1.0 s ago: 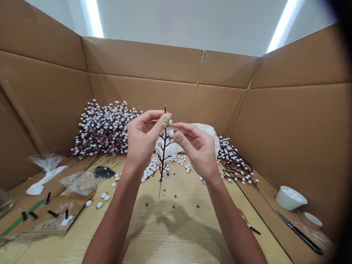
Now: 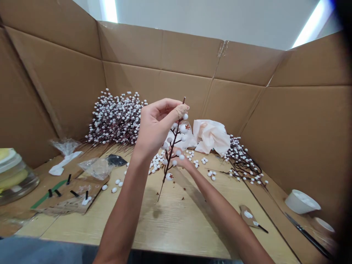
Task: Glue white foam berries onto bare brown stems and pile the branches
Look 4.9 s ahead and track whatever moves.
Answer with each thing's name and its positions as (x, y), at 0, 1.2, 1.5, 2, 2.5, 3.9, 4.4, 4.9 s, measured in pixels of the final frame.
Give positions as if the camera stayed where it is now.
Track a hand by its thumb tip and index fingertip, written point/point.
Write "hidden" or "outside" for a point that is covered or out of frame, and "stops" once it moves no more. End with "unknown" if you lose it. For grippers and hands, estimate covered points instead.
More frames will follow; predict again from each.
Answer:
brown stem with white berries: (172, 147) (204, 159) (201, 163) (199, 162) (199, 163) hidden hidden hidden
white foam berry: hidden (231, 121) (226, 123) (222, 124) (218, 121) hidden hidden hidden
left hand: (189, 108)/(188, 110) (223, 133)/(223, 133) (219, 133)/(224, 134) (216, 132)/(223, 134) (216, 130)/(221, 129) (183, 114)/(192, 116) (185, 117)/(191, 118) (190, 115)/(194, 116)
right hand: (164, 152)/(169, 153) (237, 122)/(228, 119) (233, 123)/(225, 121) (227, 125)/(223, 125) (222, 123)/(215, 120) unknown

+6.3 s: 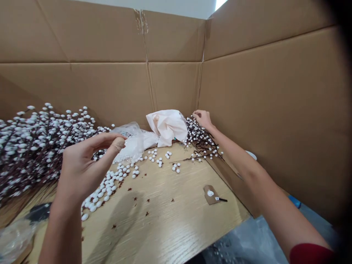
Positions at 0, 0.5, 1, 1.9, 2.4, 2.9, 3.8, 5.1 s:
brown stem with white berries and bent tip: (195, 120) (190, 90) (135, 108) (132, 151) (131, 156) (129, 156) (130, 156) (141, 145)
left hand: (121, 144)/(123, 141) (134, 151)/(140, 155) (165, 180)/(170, 181) (150, 197)/(151, 199) (150, 200)/(151, 202) (149, 201)/(151, 204) (150, 201)/(151, 203) (154, 202)/(153, 198)
right hand: (193, 115)/(192, 116) (193, 95)/(191, 94) (161, 157)/(146, 150) (142, 180)/(139, 191) (143, 186)/(139, 195) (142, 187)/(140, 197) (142, 186)/(139, 195) (229, 200)/(226, 196)

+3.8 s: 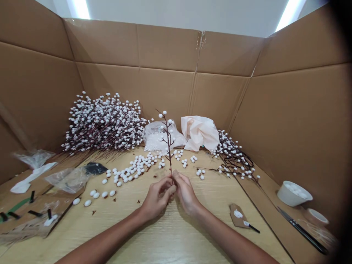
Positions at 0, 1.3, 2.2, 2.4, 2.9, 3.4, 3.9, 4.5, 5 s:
brown stem with white berries and bent tip: (168, 142) (179, 136) (180, 136) (181, 137) (181, 137) (181, 137) (182, 137) (183, 138) (162, 136)
short black glue applicator stick: (254, 228) (254, 222) (257, 212) (252, 209) (249, 212) (249, 209) (248, 208) (254, 198) (200, 158)
right hand: (174, 171)/(168, 178) (264, 225)/(259, 220) (263, 215)/(262, 220) (262, 214)/(258, 214) (260, 214)/(252, 214) (259, 210)/(256, 217) (256, 207)/(258, 216) (257, 192)/(262, 208) (205, 158)/(202, 160)

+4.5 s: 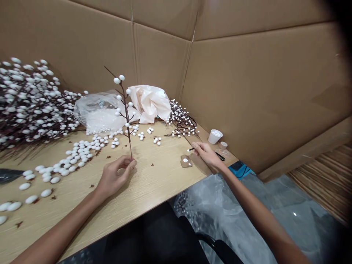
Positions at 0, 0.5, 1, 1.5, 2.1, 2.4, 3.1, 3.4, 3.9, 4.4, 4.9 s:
brown stem with white berries and bent tip: (127, 112) (97, 113) (107, 122) (113, 119) (113, 119) (116, 119) (136, 125) (136, 124) (136, 124) (144, 124) (147, 125)
short black glue applicator stick: (191, 149) (142, 127) (126, 130) (127, 131) (132, 126) (144, 117) (144, 115) (144, 115) (154, 109) (162, 105) (159, 106)
left hand: (135, 164)/(134, 164) (126, 162)/(126, 162) (131, 164)/(129, 166) (133, 165)/(132, 166) (133, 165)/(132, 166) (134, 166)/(134, 168) (138, 171)/(139, 172) (138, 171)/(139, 172) (138, 170)/(139, 172) (140, 173)/(142, 174) (140, 174)/(142, 175)
right hand: (192, 143)/(195, 153) (145, 125)/(145, 129) (128, 132)/(130, 128) (131, 133)/(131, 132) (136, 129)/(137, 127) (147, 121)/(149, 118) (148, 120)/(148, 116) (147, 120)/(147, 116) (158, 115)/(159, 111) (164, 112)/(166, 108) (163, 113)/(164, 109)

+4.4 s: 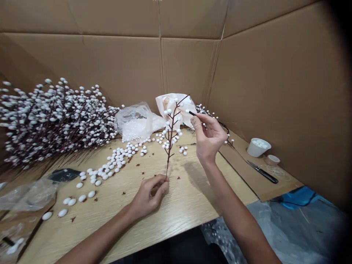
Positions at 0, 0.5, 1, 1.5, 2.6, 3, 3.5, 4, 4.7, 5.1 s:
brown stem with white berries and bent tip: (172, 132) (174, 133) (176, 133) (182, 135) (177, 132) (174, 132) (174, 128) (167, 130) (145, 131) (115, 52)
short black glue applicator stick: (192, 113) (189, 114) (209, 106) (220, 102) (225, 100) (221, 149) (229, 179) (229, 186) stops
left hand: (168, 185)/(169, 186) (168, 186)/(170, 187) (168, 187)/(170, 187) (169, 188)/(171, 189) (168, 187)/(170, 188) (169, 184)/(171, 183) (169, 185)/(171, 183) (168, 185)/(170, 184) (159, 180)/(164, 179) (133, 154)/(137, 153)
right hand: (195, 120)/(197, 115) (193, 121)/(194, 117) (210, 114)/(213, 109) (220, 110)/(224, 106) (224, 108)/(227, 104) (224, 151)/(223, 151) (234, 180)/(231, 182) (233, 174)/(228, 169) (144, 154)/(148, 156) (130, 109)/(132, 116)

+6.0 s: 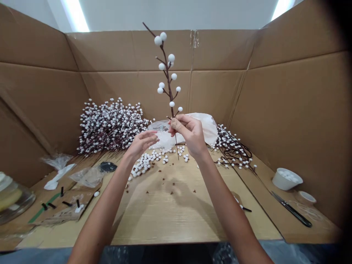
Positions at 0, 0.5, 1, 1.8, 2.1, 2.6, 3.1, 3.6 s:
brown stem with white berries and bent tip: (168, 82) (185, 70) (171, 76) (167, 79) (168, 80) (167, 80) (206, 64) (195, 83)
white foam berry: hidden (166, 114) (170, 111) (176, 115) (177, 114) (178, 115) (187, 102) (197, 111)
left hand: (156, 137)/(157, 133) (162, 113)/(163, 107) (164, 113)/(165, 108) (175, 114)/(172, 111) (177, 115)/(174, 111) (177, 115)/(174, 112) (184, 138)/(186, 130) (194, 143)/(194, 144)
right hand: (171, 120)/(170, 125) (183, 114)/(180, 118) (180, 118)/(175, 116) (182, 120)/(176, 115) (183, 119)/(176, 115) (181, 118)/(175, 115) (190, 109)/(188, 109) (200, 108)/(197, 103)

